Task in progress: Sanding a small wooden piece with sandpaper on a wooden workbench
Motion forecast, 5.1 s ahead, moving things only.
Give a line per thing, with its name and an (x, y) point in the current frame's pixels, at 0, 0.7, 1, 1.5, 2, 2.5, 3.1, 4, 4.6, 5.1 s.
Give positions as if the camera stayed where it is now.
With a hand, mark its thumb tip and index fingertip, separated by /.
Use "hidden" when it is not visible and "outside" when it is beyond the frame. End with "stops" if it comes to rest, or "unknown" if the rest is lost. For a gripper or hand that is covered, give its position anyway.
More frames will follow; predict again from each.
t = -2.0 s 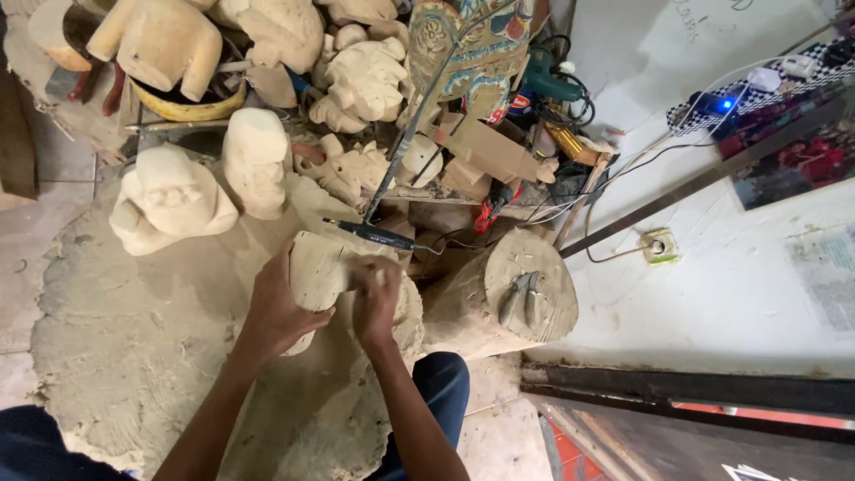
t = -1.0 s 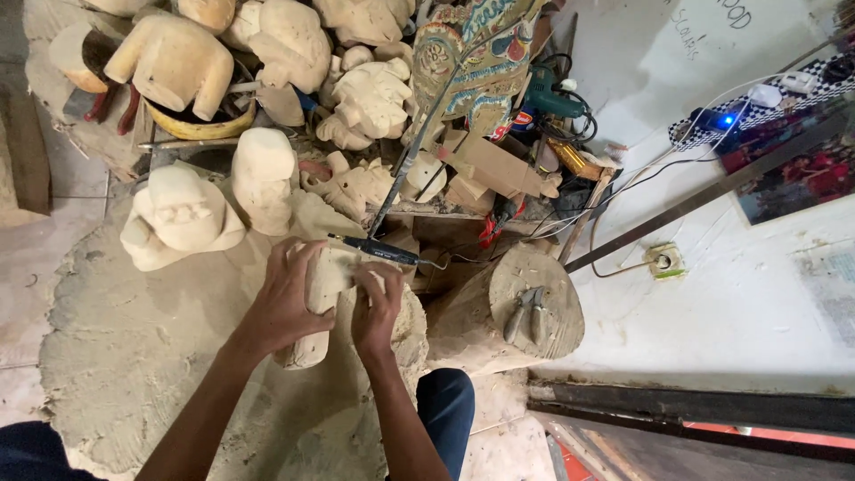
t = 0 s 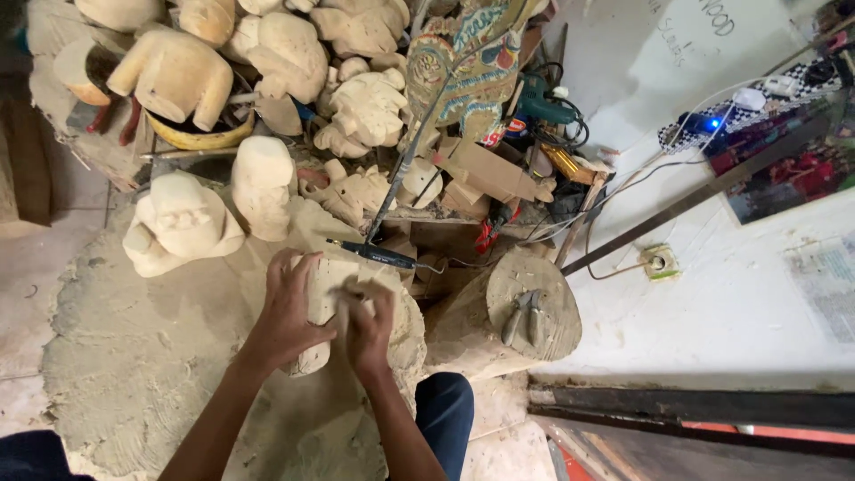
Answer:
small piece of sandpaper: (351, 289) (350, 281) (354, 268) (361, 283) (351, 292) (346, 291) (350, 292) (352, 275) (356, 279) (357, 267)
right hand: (344, 296)/(338, 292) (350, 279)/(341, 283) (359, 271)/(349, 270) (358, 284)/(350, 281) (340, 302)/(338, 299) (331, 307)/(330, 304) (345, 299)/(346, 297) (351, 279)/(343, 279) (356, 283)/(348, 277) (352, 270)/(348, 269)

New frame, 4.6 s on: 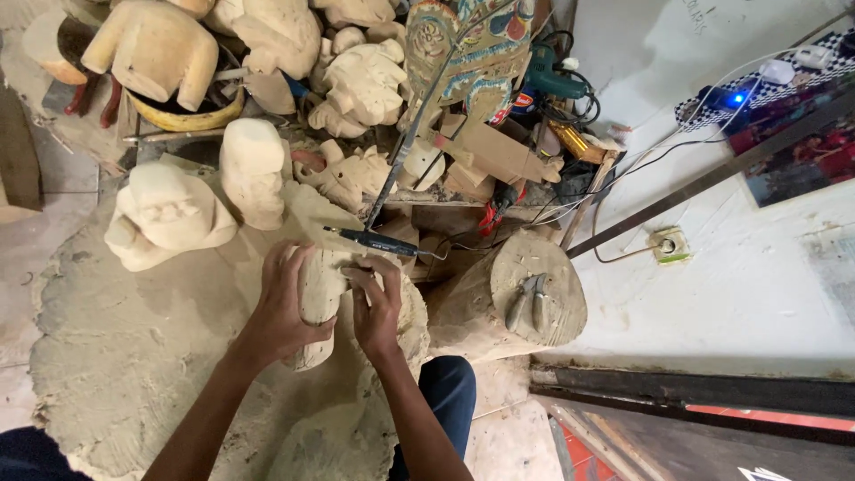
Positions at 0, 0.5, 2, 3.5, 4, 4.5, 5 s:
right hand: (354, 274)/(345, 269) (349, 261)/(345, 260) (354, 264)/(351, 266) (359, 260)/(353, 265) (342, 266)/(337, 265) (343, 293)/(338, 295) (348, 291)/(345, 295)

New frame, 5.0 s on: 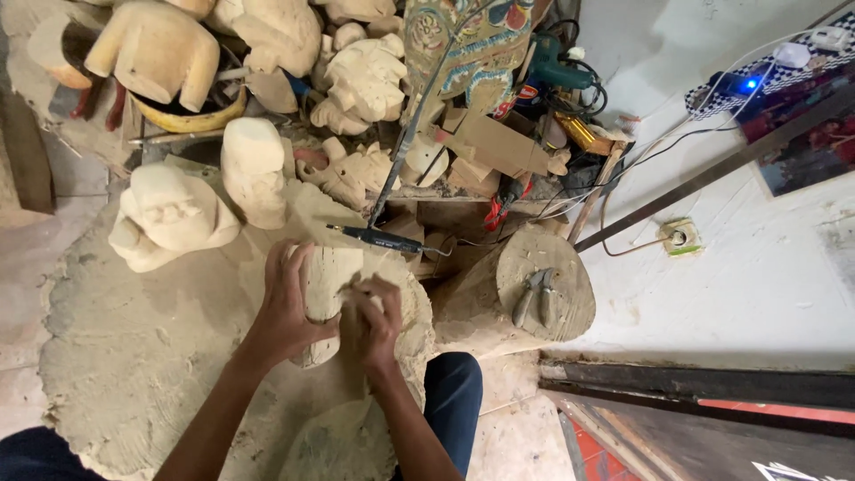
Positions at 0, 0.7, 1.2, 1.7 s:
small piece of sandpaper: (354, 285) (351, 272) (351, 269) (388, 267)
left hand: (338, 321)/(313, 245) (337, 321)/(312, 244) (340, 323)/(313, 246) (329, 330)/(337, 250)
right hand: (348, 290)/(345, 294) (345, 280)/(342, 277) (342, 283)/(339, 276) (389, 274)/(381, 268)

